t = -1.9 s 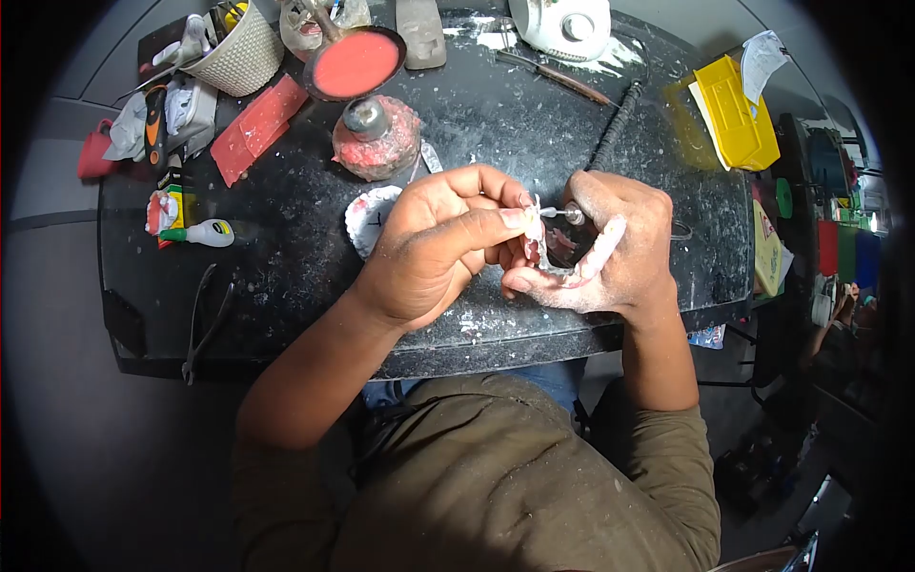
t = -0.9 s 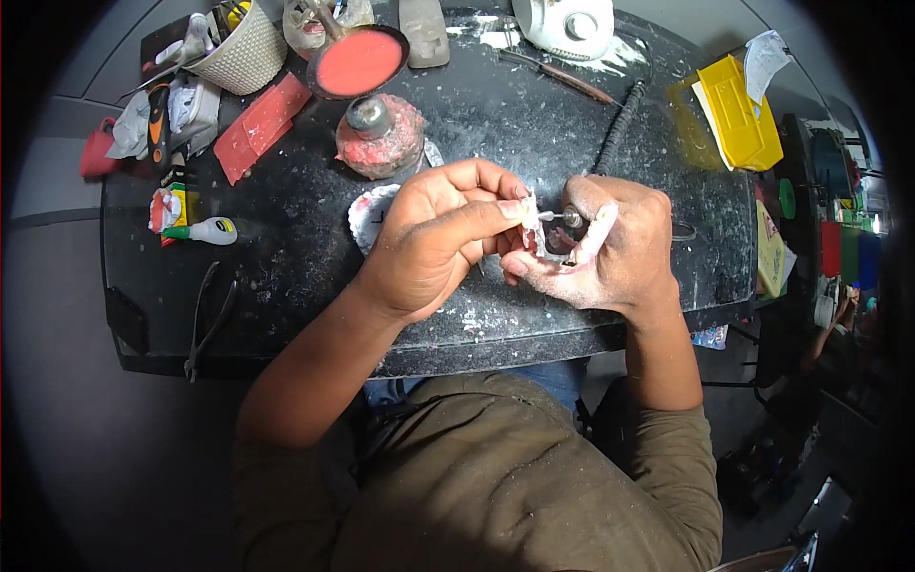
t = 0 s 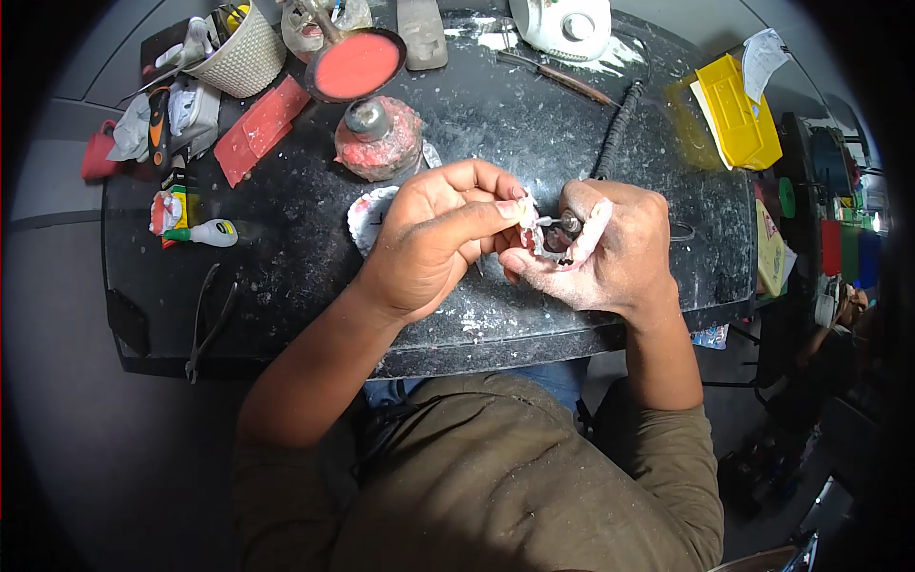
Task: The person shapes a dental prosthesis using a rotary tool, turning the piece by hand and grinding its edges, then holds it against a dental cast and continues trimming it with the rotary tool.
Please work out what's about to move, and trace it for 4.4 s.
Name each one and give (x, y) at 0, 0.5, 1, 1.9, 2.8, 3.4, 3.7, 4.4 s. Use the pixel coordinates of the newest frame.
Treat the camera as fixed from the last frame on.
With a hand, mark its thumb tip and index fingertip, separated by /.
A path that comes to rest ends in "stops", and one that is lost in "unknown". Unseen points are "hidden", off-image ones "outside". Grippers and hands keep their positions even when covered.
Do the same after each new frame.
pink partial denture with metal frame: (549, 255) (548, 255) (548, 256) (548, 261) (515, 173) (545, 162) stops
rotary handpiece with coiled cord: (570, 225) (569, 225) (568, 228) (571, 222) (629, 168) (573, 203) (574, 204) (566, 203)
left hand: (497, 205)/(516, 194) (495, 204)/(517, 191) (495, 205)/(517, 191) (501, 211)/(521, 200) (473, 176)/(466, 161) (518, 193)/(511, 192) (514, 193)/(519, 201) (518, 196)/(518, 196)
right hand: (500, 264)/(575, 244) (502, 261)/(571, 244) (501, 262)/(567, 240) (502, 271)/(582, 234) (543, 213)/(623, 199) (504, 238)/(576, 215) (528, 223)/(576, 213) (528, 219)/(573, 218)

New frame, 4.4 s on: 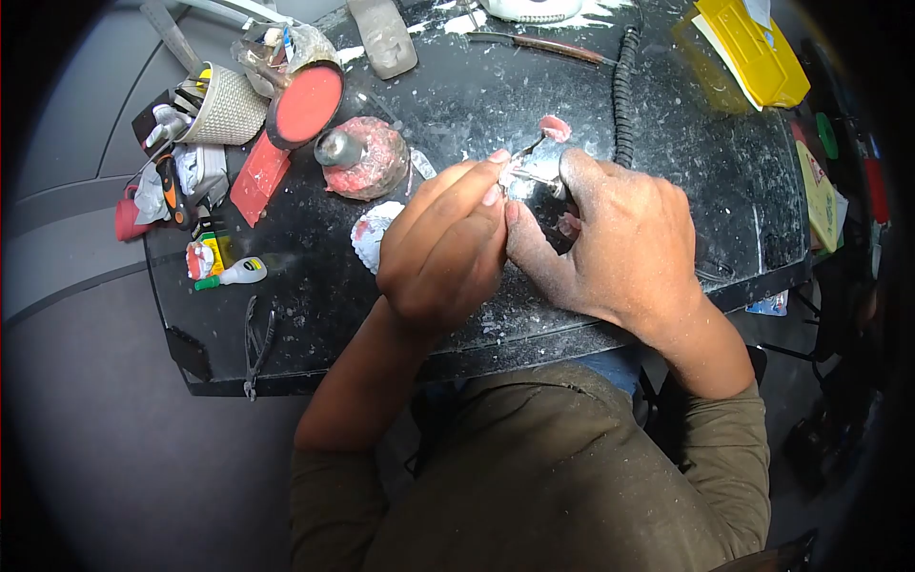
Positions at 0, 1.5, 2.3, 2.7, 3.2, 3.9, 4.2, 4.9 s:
right hand: (516, 215)/(576, 200) (521, 214)/(575, 203) (520, 216)/(571, 197) (523, 214)/(576, 213) (517, 218)/(559, 157) (525, 213)/(571, 171) (518, 213)/(575, 199) (519, 213)/(576, 199)

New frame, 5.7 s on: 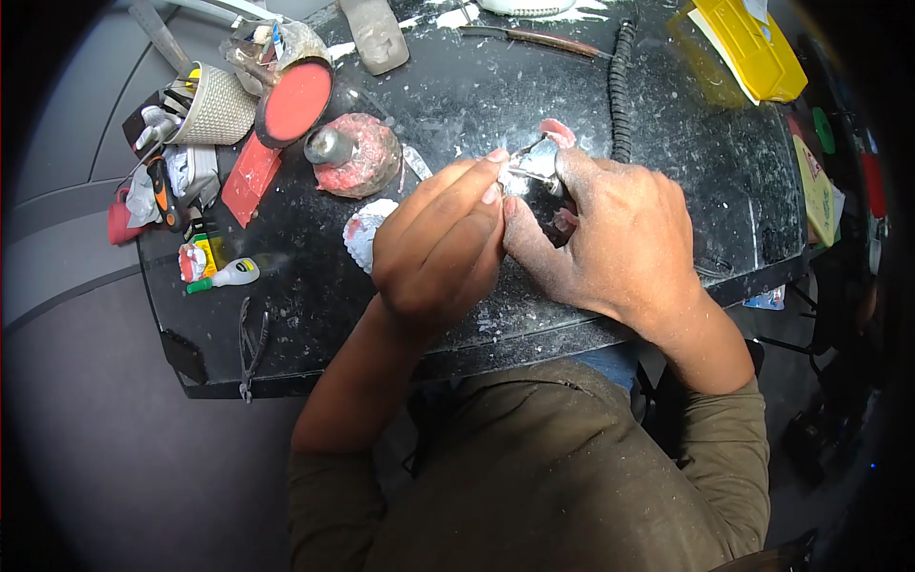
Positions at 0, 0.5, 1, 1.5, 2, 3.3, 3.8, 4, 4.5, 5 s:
right hand: (528, 213)/(561, 142) (532, 211)/(562, 137) (531, 208)/(562, 150) (515, 208)/(573, 201) (534, 209)/(561, 133) (528, 211)/(564, 171) (530, 211)/(559, 145) (532, 214)/(559, 152) (530, 215)/(564, 174) (528, 217)/(563, 173)

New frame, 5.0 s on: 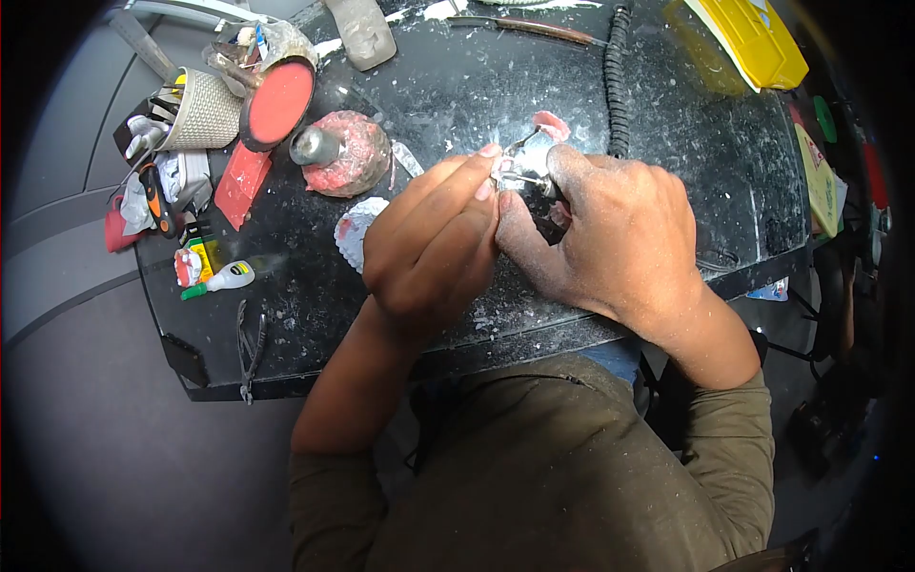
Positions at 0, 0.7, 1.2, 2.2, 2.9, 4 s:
right hand: (522, 212)/(558, 165) (523, 210)/(558, 159) (521, 208)/(560, 158) (529, 206)/(554, 134) (527, 206)/(553, 131) (520, 203)/(572, 199)

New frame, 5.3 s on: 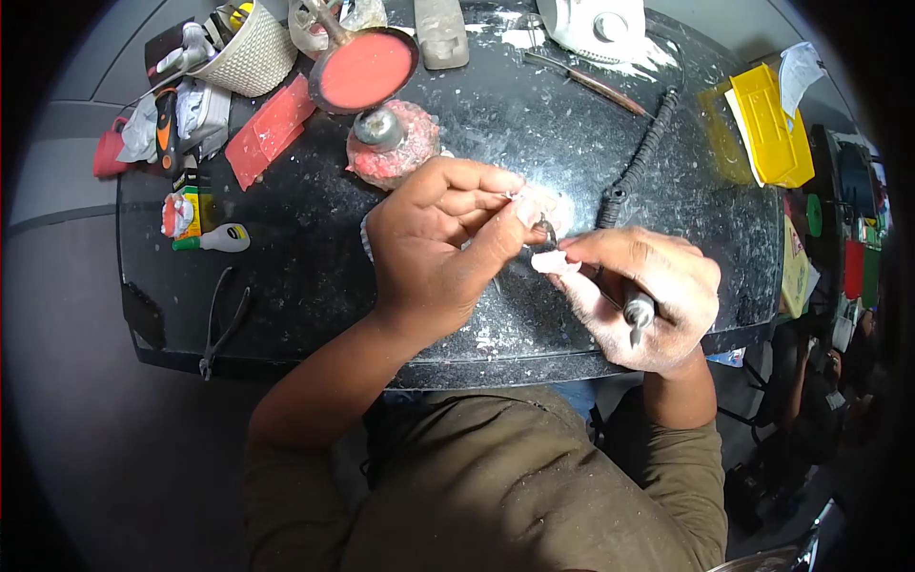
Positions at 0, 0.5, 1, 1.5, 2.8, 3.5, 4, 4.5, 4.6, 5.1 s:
pink partial denture with metal frame: (546, 232) (560, 257) (580, 314) (561, 311) stops
rotary handpiece with coiled cord: (638, 305) (655, 306) (663, 268) (654, 269) (602, 257) (602, 258) (598, 257) stops
left hand: (512, 213)/(508, 181) (508, 209)/(510, 179) (552, 259)/(560, 242) (555, 255)/(562, 234) (535, 257)/(545, 241) (533, 256)/(544, 238) stops
right hand: (575, 277)/(571, 245) (576, 318)/(600, 262) (577, 273)/(581, 240) (583, 267)/(583, 255) (537, 352)/(602, 257) (543, 325)/(606, 253) (534, 325)/(598, 254) (541, 317)/(603, 253) stops

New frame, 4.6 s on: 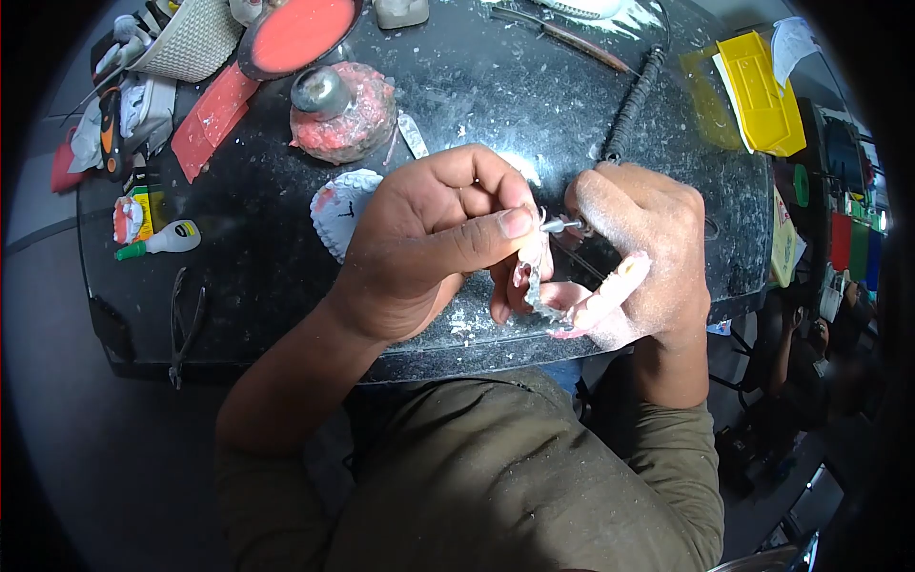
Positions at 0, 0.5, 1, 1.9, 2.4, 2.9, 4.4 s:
rotary handpiece with coiled cord: (585, 226) (582, 224) (581, 226) (579, 225) (578, 232) (577, 230) (571, 241)
right hand: (522, 297)/(590, 223) (521, 295)/(592, 224) (521, 295)/(587, 221) (525, 287)/(581, 220) (526, 286)/(578, 224) (530, 280)/(574, 224) (528, 287)/(562, 221)

